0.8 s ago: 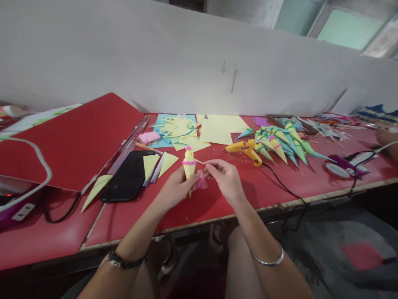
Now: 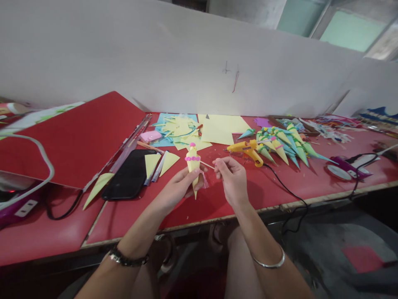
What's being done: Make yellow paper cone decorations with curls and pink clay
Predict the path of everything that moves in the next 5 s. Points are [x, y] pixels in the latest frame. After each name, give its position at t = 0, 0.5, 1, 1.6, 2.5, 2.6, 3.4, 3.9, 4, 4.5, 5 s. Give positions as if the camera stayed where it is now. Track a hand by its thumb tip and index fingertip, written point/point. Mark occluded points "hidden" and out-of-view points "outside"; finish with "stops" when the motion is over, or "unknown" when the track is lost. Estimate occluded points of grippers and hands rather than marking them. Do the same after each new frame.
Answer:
yellow paper cone with pink clay trim: [193, 166] [198, 167] [201, 169] [202, 170] [201, 172] [201, 172] [196, 169] [182, 162] [185, 163] [187, 163] [192, 166]
plastic bag of pink clay: [202, 182] [202, 182] [202, 182] [202, 182] [202, 182] [202, 182] [196, 183] [193, 183] [195, 183] [196, 184] [198, 185]
left hand: [201, 169]/[205, 177] [207, 173]/[208, 184] [211, 173]/[206, 192] [211, 174]/[206, 195] [210, 176]/[204, 195] [211, 177]/[204, 195] [210, 177]/[199, 189] [195, 169]/[184, 180] [196, 170]/[185, 181] [200, 171]/[189, 181] [202, 173]/[193, 185]
right hand: [216, 159]/[214, 165] [218, 160]/[215, 158] [212, 163]/[208, 159] [212, 162]/[206, 160] [211, 163]/[207, 162] [212, 163]/[207, 162] [212, 161]/[206, 157] [205, 177]/[200, 177] [204, 178]/[200, 178] [202, 183]/[196, 181] [205, 181]/[200, 183]

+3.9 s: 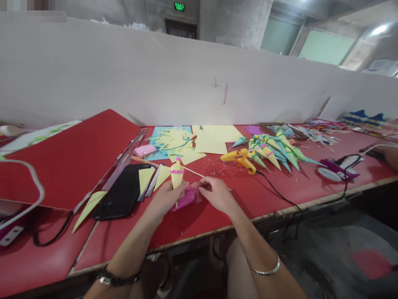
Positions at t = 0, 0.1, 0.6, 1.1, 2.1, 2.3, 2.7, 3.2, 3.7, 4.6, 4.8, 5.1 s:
yellow paper cone with pink clay trim: [177, 176] [179, 177] [181, 177] [186, 179] [182, 177] [181, 177] [182, 177] [186, 180] [190, 182] stops
left hand: [189, 182]/[179, 194] [190, 183]/[180, 195] [194, 184]/[184, 194] [197, 186]/[188, 198] [195, 181]/[185, 195] [194, 180]/[184, 198] [195, 178]/[187, 203] [201, 190]/[197, 196] [202, 196]/[198, 192] [201, 193]/[198, 195] [201, 195]/[195, 199] [201, 195]/[198, 197]
right hand: [200, 189]/[195, 190] [199, 190]/[195, 190] [198, 196]/[191, 194] [201, 193]/[196, 196] [204, 176]/[201, 178] [203, 176]/[202, 177] [204, 174]/[200, 174] [203, 175]/[204, 175] [201, 177]/[200, 176] [198, 179]/[196, 178] stops

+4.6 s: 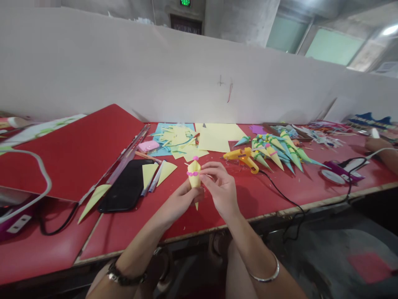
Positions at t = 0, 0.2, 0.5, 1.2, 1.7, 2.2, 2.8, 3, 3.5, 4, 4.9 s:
yellow paper cone with pink clay trim: [195, 176] [196, 176] [195, 177] [195, 176] [196, 177] [192, 174] [182, 169] [183, 170] [186, 171] stops
left hand: [204, 189]/[201, 191] [203, 191]/[197, 195] [203, 191]/[200, 193] [202, 191]/[199, 194] [202, 192]/[196, 196] [200, 188]/[194, 190] [191, 180]/[182, 188] [193, 180]/[186, 187] [195, 181]/[189, 187] stops
right hand: [201, 175]/[199, 174] [201, 175]/[198, 173] [202, 176]/[198, 173] [201, 174]/[199, 165] [201, 175]/[199, 166] [206, 172]/[201, 167] [204, 186]/[193, 186] [203, 188]/[193, 188] [195, 192]/[191, 189] [193, 186]/[192, 185] [201, 190]/[199, 187]

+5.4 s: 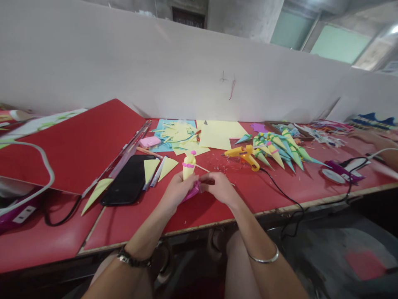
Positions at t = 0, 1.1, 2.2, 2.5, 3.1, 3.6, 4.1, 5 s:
yellow paper cone with pink clay trim: [189, 167] [190, 167] [188, 168] [188, 168] [191, 169] [196, 170] stops
plastic bag of pink clay: [193, 191] [202, 187] stops
left hand: [197, 177]/[192, 185] [200, 174]/[193, 183] [198, 174]/[198, 186] [198, 174]/[197, 188] [202, 176]/[201, 186] [206, 177]/[203, 191] stops
right hand: [199, 186]/[195, 184] [213, 163]/[210, 176] [208, 168]/[207, 170] [213, 164]/[207, 164] [212, 166]/[212, 164] [205, 170]/[202, 169] [202, 170]/[199, 170] [201, 168]/[199, 158]

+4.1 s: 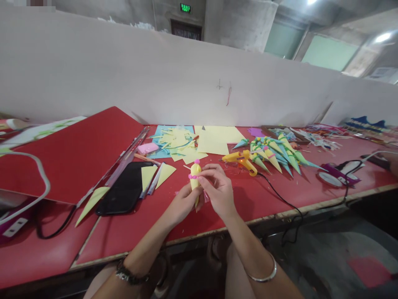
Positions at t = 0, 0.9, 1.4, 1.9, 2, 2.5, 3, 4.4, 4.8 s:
yellow paper cone with pink clay trim: [195, 178] [195, 178] [195, 178] [195, 179] [195, 179] [196, 179] [188, 175] stops
plastic bag of pink clay: [205, 197] [205, 197] [205, 197] [205, 197] [205, 197] [205, 197] [205, 197] [196, 196] [199, 191]
left hand: [202, 184]/[200, 201] [203, 185]/[200, 201] [206, 186]/[200, 201] [206, 188]/[200, 201] [206, 188]/[200, 202] [207, 188]/[199, 201] [201, 184]/[197, 192] [197, 181]/[191, 193] [198, 183]/[192, 196]
right hand: [200, 177]/[197, 177] [199, 175]/[197, 165] [201, 175]/[197, 169] [198, 177]/[195, 169] [198, 177]/[195, 168] [198, 178]/[195, 170] [217, 169]/[205, 167] [200, 184]/[196, 186] [218, 168]/[212, 169]

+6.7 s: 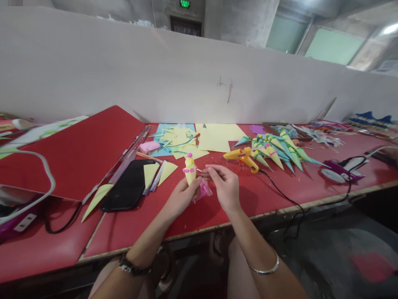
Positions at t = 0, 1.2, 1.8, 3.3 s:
yellow paper cone with pink clay trim: [190, 172] [197, 177] [197, 176] [195, 189]
left hand: [203, 177]/[196, 194] [207, 184]/[200, 201] [206, 185]/[200, 201] [199, 193]/[192, 198]
right hand: [209, 168]/[206, 167] [201, 177]/[205, 175] [203, 175]/[202, 168] [187, 204]/[185, 177]

